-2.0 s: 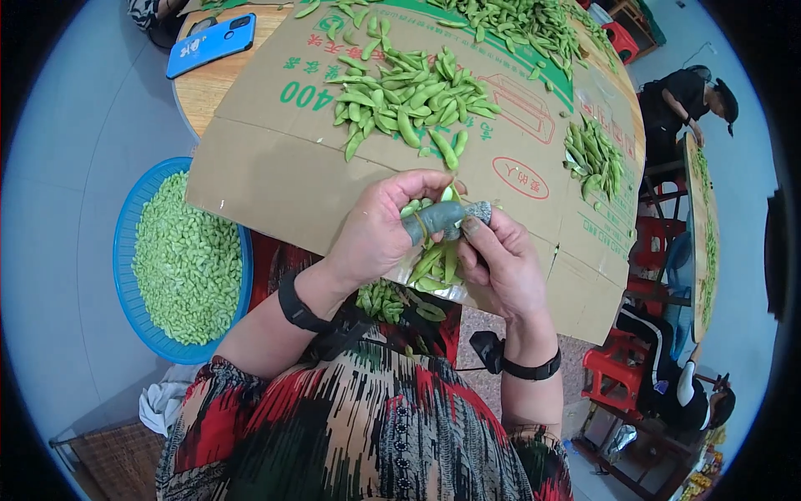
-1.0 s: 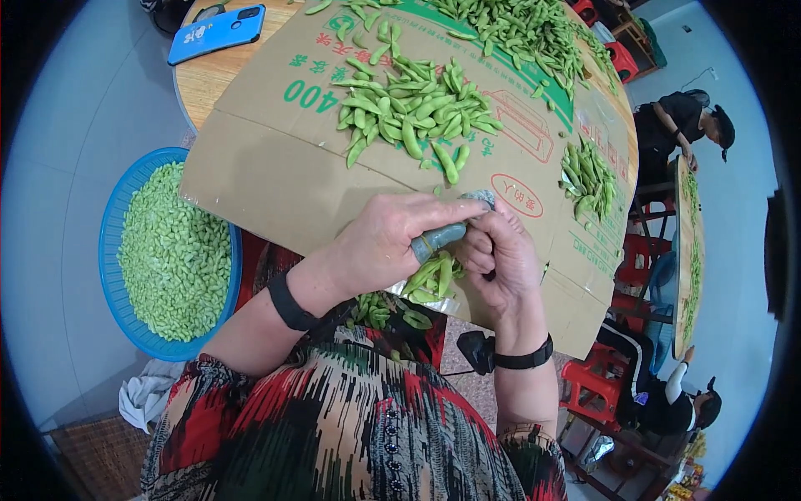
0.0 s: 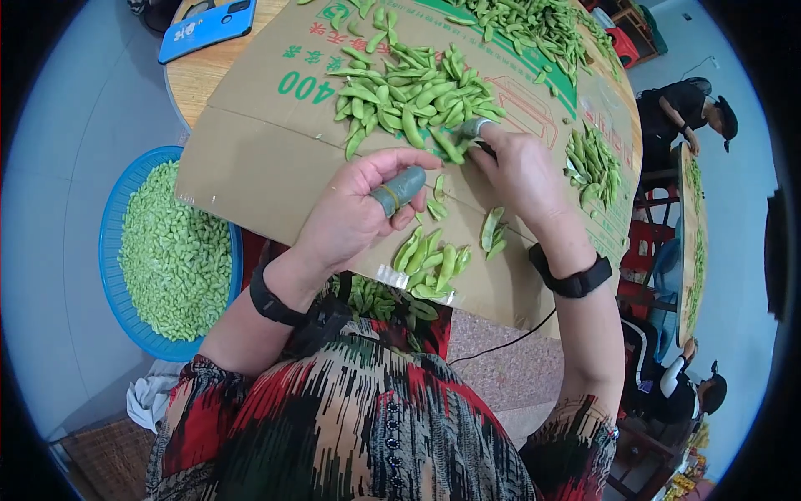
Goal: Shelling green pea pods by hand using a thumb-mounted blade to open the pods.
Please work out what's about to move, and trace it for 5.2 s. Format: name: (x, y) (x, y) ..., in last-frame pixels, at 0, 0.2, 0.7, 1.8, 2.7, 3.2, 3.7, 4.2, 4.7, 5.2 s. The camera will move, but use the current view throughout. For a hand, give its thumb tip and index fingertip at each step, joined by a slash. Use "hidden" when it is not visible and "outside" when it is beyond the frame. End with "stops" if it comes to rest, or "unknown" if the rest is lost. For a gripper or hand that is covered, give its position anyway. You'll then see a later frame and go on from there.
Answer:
small black-handled blade: (501, 195) (502, 181) (481, 257) (480, 242) (492, 226) (493, 265) (461, 264) (468, 270) (470, 240) (472, 210)
long green pea pod: (446, 145) (467, 163) (456, 201) (452, 197) hidden hidden hidden hidden hidden hidden
short green pea pod: (463, 145) hidden hidden hidden hidden (473, 211) (435, 201) (450, 204) (420, 205) hidden
green pea pod: hidden (430, 150) (430, 150) (430, 150) (430, 150) (430, 150) (430, 150) (430, 150) (430, 150) (438, 202)
handful of shelled green beans: hidden hidden (419, 197) (424, 206) (432, 232) (423, 211) (401, 201) (417, 214) hidden hidden
left hand: (415, 185)/(432, 172) (444, 190)/(453, 170) (450, 209)/(452, 196) (458, 220)/(461, 212) (471, 262)/(484, 189) (449, 225)/(465, 207) (438, 211)/(443, 196) (450, 234)/(452, 210) (404, 215)/(427, 198) (422, 185)/(432, 167)
right hand: (484, 158)/(486, 141) (483, 185)/(486, 179) (481, 221)/(471, 243) (463, 231)/(457, 233) (480, 224)/(468, 204) (503, 210)/(498, 217) (461, 230)/(451, 249) (461, 234)/(450, 236) (448, 176)/(459, 188) (452, 207)/(454, 217)

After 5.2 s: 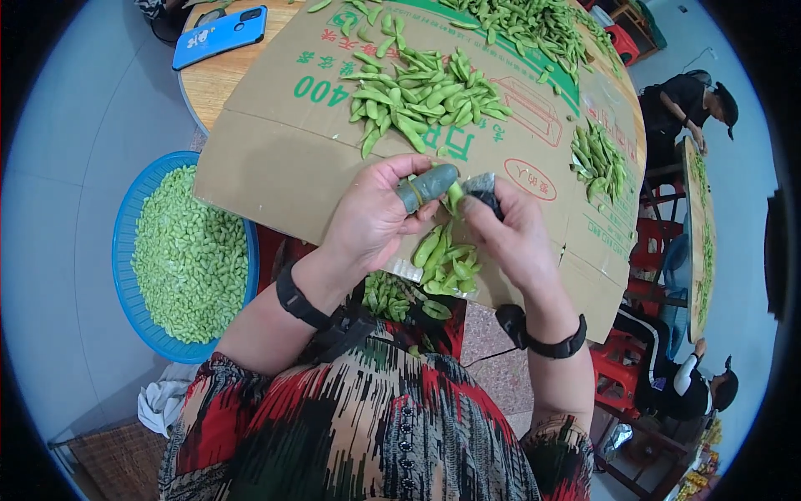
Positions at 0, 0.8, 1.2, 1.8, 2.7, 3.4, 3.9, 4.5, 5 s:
small black-handled blade: (487, 204) (493, 235) (495, 252) (491, 199) (454, 148) (522, 221) (514, 272) (481, 279) (483, 258)
green pea pod: (454, 197) (459, 230) (465, 219) hidden hidden hidden hidden hidden hidden
green pea pod: hidden hidden hidden hidden hidden (494, 210) (491, 230) (461, 252) (456, 204)
left hand: (438, 180)/(447, 164) (460, 215)/(466, 209) (456, 218)/(469, 197) (456, 226)/(464, 164) (173, 219)/(177, 203) (453, 183)/(460, 139) (496, 227)/(492, 207) (463, 231)/(470, 222) (457, 219)/(463, 201)
right hand: (468, 202)/(470, 212) (470, 230)/(464, 246) (480, 214)/(471, 229) (479, 201)/(475, 204) (437, 168)/(458, 165) (509, 223)/(512, 222) (513, 246)/(494, 250) (476, 246)/(457, 255) (477, 224)/(467, 240)

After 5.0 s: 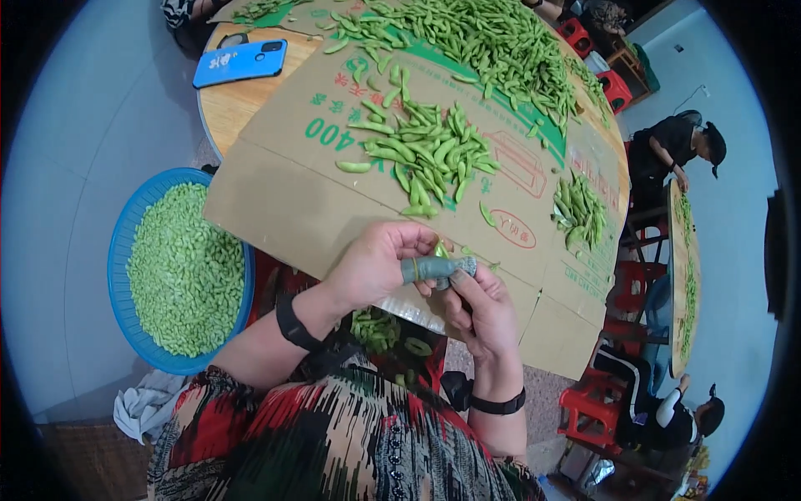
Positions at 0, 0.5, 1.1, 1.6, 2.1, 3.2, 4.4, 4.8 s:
small black-handled blade: (462, 301) (473, 277) (462, 285) (451, 292) (449, 305) hidden (445, 301) (445, 310)
green pea pod: hidden hidden (427, 203) (429, 250) (427, 275) (399, 293) hidden hidden
green pea pod: hidden hidden hidden (403, 191) (403, 191) (396, 192) (426, 279) (422, 279)
left hand: (441, 265)/(447, 249) (427, 294)/(457, 263) (387, 222)/(396, 207) (419, 245)/(429, 235) (424, 268)/(436, 256) (397, 275)/(412, 274) (424, 262)/(427, 257) (420, 263)/(430, 257)
right hand: (458, 270)/(448, 284) (460, 275)/(455, 276) (442, 227)/(460, 219) (455, 265)/(438, 278) (447, 271)/(435, 283) (413, 219)/(432, 213) (446, 276)/(430, 282) (443, 279)/(428, 282)

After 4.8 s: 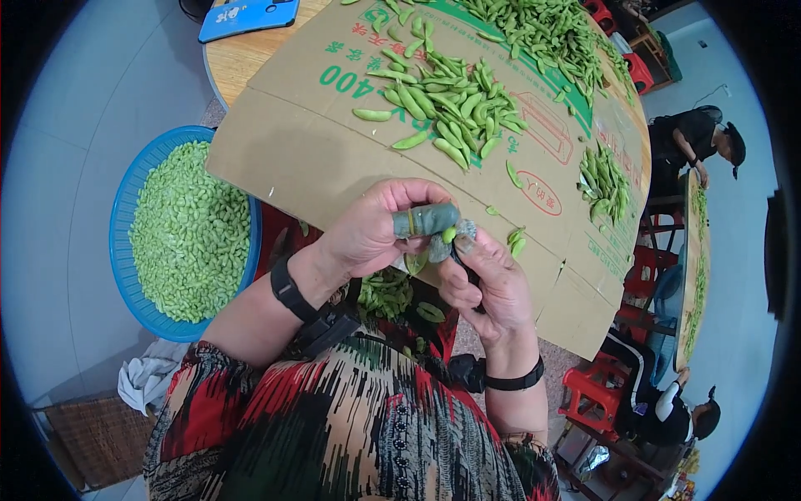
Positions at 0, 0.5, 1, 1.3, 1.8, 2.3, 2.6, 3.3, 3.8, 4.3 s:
small black-handled blade: (468, 271) (487, 204) (498, 158) (506, 196) (503, 231) (503, 229) (480, 220) (475, 269) (455, 205) (435, 154)
green pea pod: (448, 233) (455, 204) hidden hidden hidden hidden hidden hidden hidden hidden
green pea pod: hidden hidden hidden (472, 177) (461, 236) (461, 229) hidden hidden hidden hidden
green pea pod: (451, 153) (451, 153) (451, 153) (451, 153) (451, 153) (451, 153) (460, 192) (453, 213) (448, 209) (410, 188)
handful of shelled green beans: hidden (424, 204) (418, 198) (423, 211) (430, 232) (425, 223) (422, 218) (414, 203) (429, 217) hidden
left hand: (443, 217)/(454, 211) (451, 215)/(454, 207) (439, 207)/(447, 174) (420, 219)/(447, 166) (453, 246)/(458, 221) (437, 236)/(433, 234) (433, 239)/(436, 232) (450, 216)/(443, 211) (467, 236)/(466, 214) (398, 202)/(422, 185)
right hand: (468, 236)/(450, 238) (472, 214)/(466, 235) (494, 159)/(509, 162) (490, 194)/(503, 197) (477, 222)/(476, 227) (477, 226)/(474, 228) (464, 216)/(483, 210) (478, 236)/(457, 247) (469, 230)/(461, 240) (428, 156)/(442, 150)

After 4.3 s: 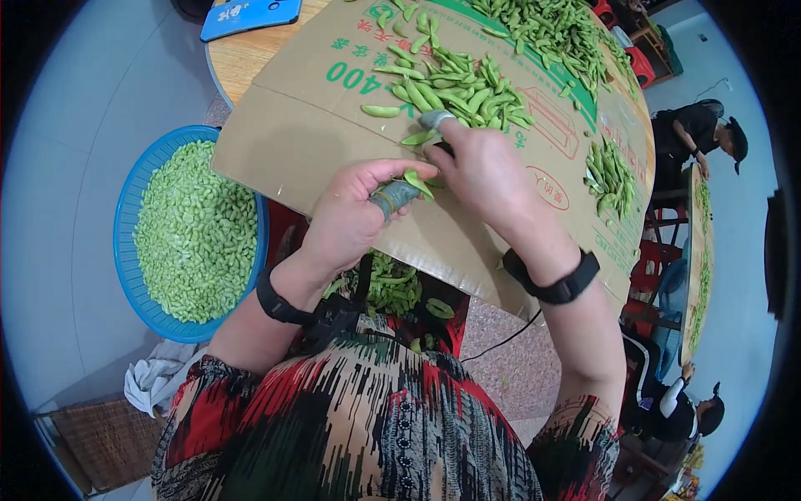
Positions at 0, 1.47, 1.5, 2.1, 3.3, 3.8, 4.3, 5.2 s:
small black-handled blade: (442, 149) (494, 252) (498, 251) (489, 192) (499, 234) (488, 235) (493, 230) (501, 220)
green pea pod: (419, 137) (479, 218) (483, 217) hidden hidden hidden hidden hidden
long green pea pod: hidden (454, 143) (454, 143) (454, 143) (503, 181) (477, 196) (473, 185) hidden
left hand: (407, 198)/(431, 181) (468, 195)/(474, 190) (477, 194)/(482, 191) (465, 175)/(478, 155) (463, 179)/(474, 167) (470, 193)/(476, 178) (481, 202)/(476, 195) (468, 195)/(475, 182)
right hand: (435, 152)/(448, 145) (492, 219)/(478, 232) (495, 216)/(480, 227) (477, 183)/(482, 189) (495, 195)/(484, 215) (489, 208)/(478, 224) (492, 207)/(484, 224) (488, 219)/(477, 224)

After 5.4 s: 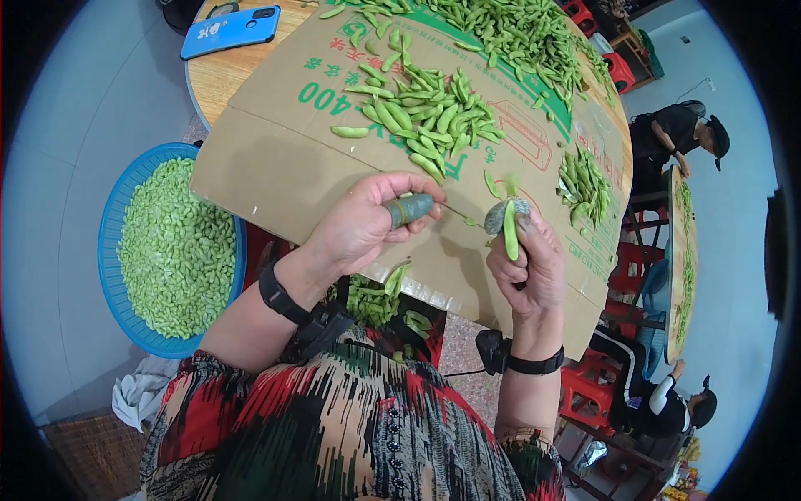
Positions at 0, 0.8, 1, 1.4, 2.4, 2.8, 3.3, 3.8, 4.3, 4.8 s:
small black-handled blade: (468, 242) (456, 261) (460, 270) (463, 272) (469, 277) (479, 261) (491, 240) (481, 260) (471, 278) (471, 259)
green pea pod: (511, 230) (439, 225) (440, 239) (445, 228) hidden hidden hidden hidden hidden hidden
green pea pod: hidden hidden hidden hidden hidden hidden (460, 231) (451, 226) (445, 235) (442, 221)
handful of shelled green beans: hidden (400, 206) hidden hidden (296, 188) hidden hidden hidden hidden hidden
left hand: (434, 208)/(446, 197) (432, 210)/(433, 197) (435, 226)/(446, 226) (447, 235)/(456, 216) (316, 188)/(323, 165) (169, 213)/(167, 196) (449, 233)/(459, 216) (446, 222)/(454, 216) (443, 227)/(454, 221) (443, 240)/(447, 225)
right hand: (510, 219)/(497, 216) (457, 235)/(448, 255) (456, 234)/(448, 255) (468, 229)/(455, 239) (455, 264)/(448, 253) (456, 159)/(467, 147) (470, 237)/(469, 245) (469, 241)/(463, 264) (471, 245)/(452, 254) (455, 249)/(454, 254)

